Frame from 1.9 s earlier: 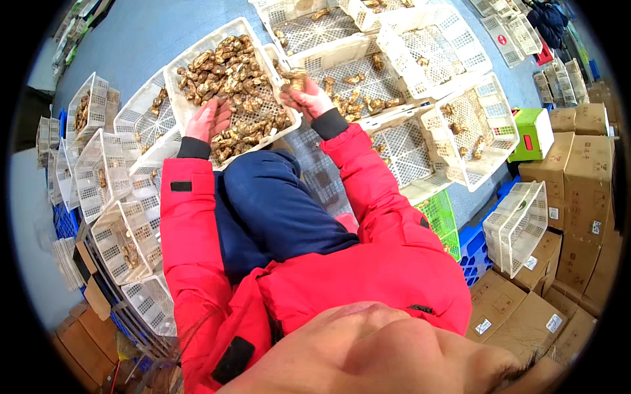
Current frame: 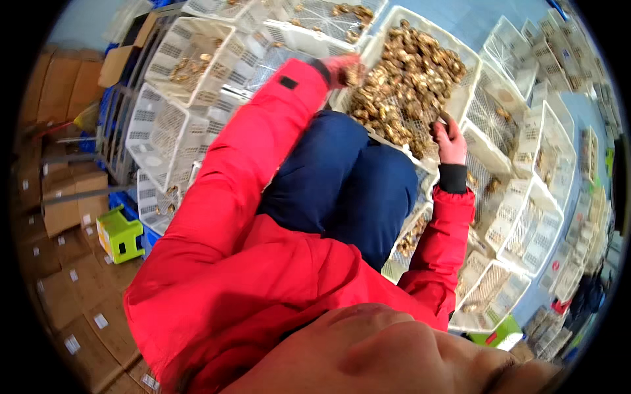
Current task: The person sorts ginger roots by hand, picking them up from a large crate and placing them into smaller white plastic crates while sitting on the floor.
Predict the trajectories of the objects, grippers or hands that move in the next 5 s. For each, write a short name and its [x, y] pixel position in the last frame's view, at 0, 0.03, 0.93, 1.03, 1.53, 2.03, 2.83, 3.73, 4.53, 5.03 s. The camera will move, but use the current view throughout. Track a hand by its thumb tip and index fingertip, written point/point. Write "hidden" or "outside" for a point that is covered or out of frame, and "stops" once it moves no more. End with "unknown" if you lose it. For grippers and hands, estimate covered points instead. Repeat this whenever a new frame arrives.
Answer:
stubby brown ginger root: [353, 74] [331, 70] hidden hidden hidden hidden hidden hidden hidden hidden
knobby ginger root with white end: hidden hidden hidden [367, 76] [393, 67] [398, 57] [413, 75] [379, 65] [280, 83] [244, 95]
left hand: [354, 54]/[359, 60] [334, 48]/[341, 53] [334, 48]/[347, 54] [343, 57]/[354, 65] [369, 66]/[373, 70] [393, 71]/[388, 57] [390, 80]/[394, 74] [383, 81]/[371, 59] [280, 81]/[288, 81] [236, 92]/[247, 86]
right hand: [435, 125]/[439, 114] [433, 128]/[436, 117] [395, 75]/[398, 67] [367, 80]/[367, 69] [395, 79]/[401, 66] [406, 74]/[413, 56] [415, 81]/[422, 61] [413, 78]/[403, 71] [397, 85]/[396, 82] [406, 94]/[405, 92]

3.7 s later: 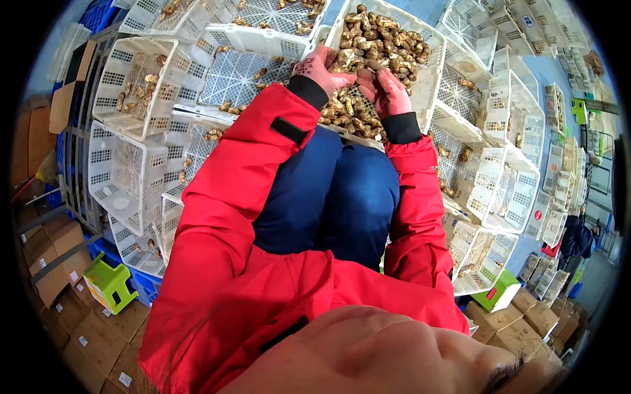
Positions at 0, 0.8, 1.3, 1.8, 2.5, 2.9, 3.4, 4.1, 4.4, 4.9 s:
knobby ginger root with white end: [345, 61] [239, 96] [201, 116] hidden hidden hidden hidden hidden hidden hidden
thick pale mottled ginger root: hidden hidden hidden hidden [382, 56] [372, 70] [377, 67] [370, 49] [382, 66] [379, 69]
left hand: [352, 78]/[335, 56] [239, 95]/[247, 92] [193, 115]/[202, 105] [127, 162]/[136, 149] [373, 51]/[376, 68] [364, 50]/[373, 55] [369, 53]/[382, 60] [374, 60]/[378, 54] [379, 83]/[377, 68] [379, 78]/[374, 74]
right hand: [385, 73]/[371, 64] [361, 75]/[359, 72] [370, 82]/[368, 79] [365, 43]/[367, 38] [389, 72]/[396, 55] [389, 93]/[384, 80] [378, 87]/[386, 87] [381, 86]/[379, 84] [409, 74]/[402, 55] [389, 59]/[391, 62]

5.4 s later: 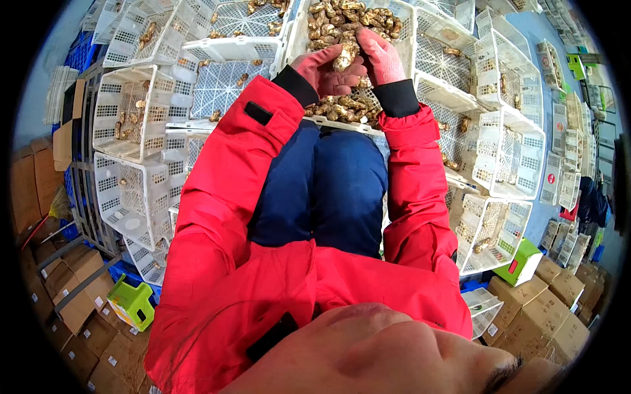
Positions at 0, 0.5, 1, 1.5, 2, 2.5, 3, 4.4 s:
thick pale mottled ginger root: [346, 55] [339, 66] [342, 64] [378, 76] [381, 76] [420, 108] hidden hidden
left hand: [336, 45]/[359, 59] [346, 60]/[349, 69] [332, 54]/[344, 64] [375, 85]/[375, 76] [358, 48]/[379, 53] [343, 37]/[353, 41] [310, 29]/[329, 33] [353, 52]/[361, 64]
right hand: [364, 34]/[354, 30] [368, 36]/[360, 33] [368, 54]/[357, 47] [403, 82]/[399, 63] [390, 95]/[408, 72] [415, 115]/[421, 101] [345, 67]/[339, 56] [382, 38]/[380, 33]

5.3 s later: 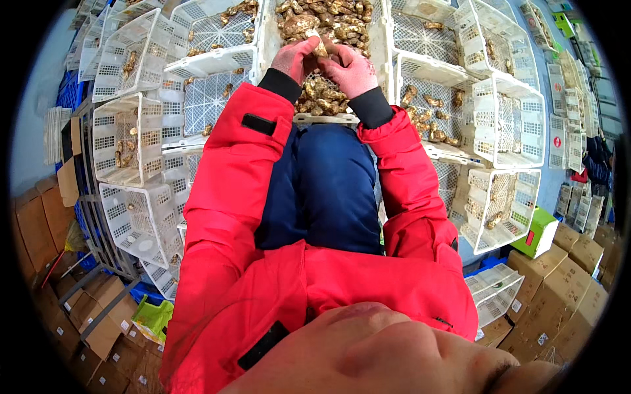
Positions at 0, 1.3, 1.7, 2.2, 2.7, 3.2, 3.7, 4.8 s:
slender pale ginger root: [317, 45] [305, 48] [308, 48] [332, 56] [333, 52] [342, 49] hidden hidden
left hand: [310, 36]/[321, 41] [291, 31]/[306, 35] [302, 33]/[317, 40] [322, 43]/[328, 51] [320, 40]/[333, 44] [338, 37]/[338, 35] [337, 55]/[345, 47] [328, 87]/[331, 66]
right hand: [324, 57]/[324, 47] [318, 62]/[312, 56] [321, 60]/[310, 56] [333, 71]/[345, 58] [355, 64]/[347, 58] [357, 53]/[347, 53] [346, 55]/[334, 53] [332, 121]/[331, 91]

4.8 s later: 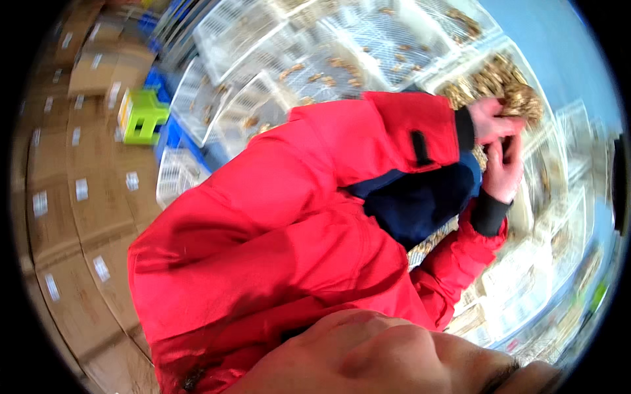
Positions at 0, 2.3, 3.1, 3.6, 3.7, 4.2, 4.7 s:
broad cream-sided ginger root: hidden hidden hidden [517, 111] [511, 111] [519, 119] [491, 87]
left hand: [518, 122]/[522, 116] [251, 76]/[252, 75] [457, 54]/[459, 61] [500, 98]/[502, 104] [499, 105]/[501, 105] [505, 107]/[500, 106] [485, 68]/[494, 79]
right hand: [498, 138]/[509, 125] [510, 191]/[507, 187] [477, 101]/[486, 100] [523, 129]/[539, 123] [519, 129]/[526, 120] [511, 121]/[526, 116] [511, 133]/[513, 126]

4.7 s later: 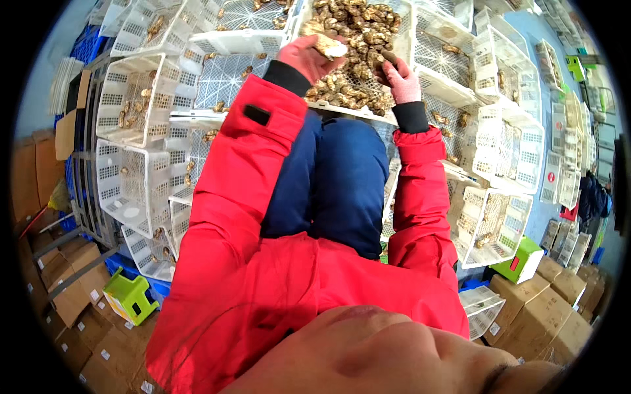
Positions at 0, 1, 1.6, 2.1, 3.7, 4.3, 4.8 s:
small brown ginger root: hidden [343, 27] [347, 45] [354, 45] [222, 106] hidden hidden
long tan ginger root: hidden hidden hidden hidden [344, 38] [330, 56] [338, 50]
left hand: [310, 36]/[328, 36] [229, 72]/[239, 67] [331, 46]/[339, 48] [339, 41]/[357, 46] [239, 108]/[231, 100] [319, 43]/[326, 40] [320, 42]/[324, 41]
right hand: [386, 64]/[384, 54] [332, 42]/[335, 31] [382, 48]/[378, 34] [374, 36]/[366, 22] [367, 30]/[366, 23] [364, 50]/[354, 44] [352, 37]/[350, 48]

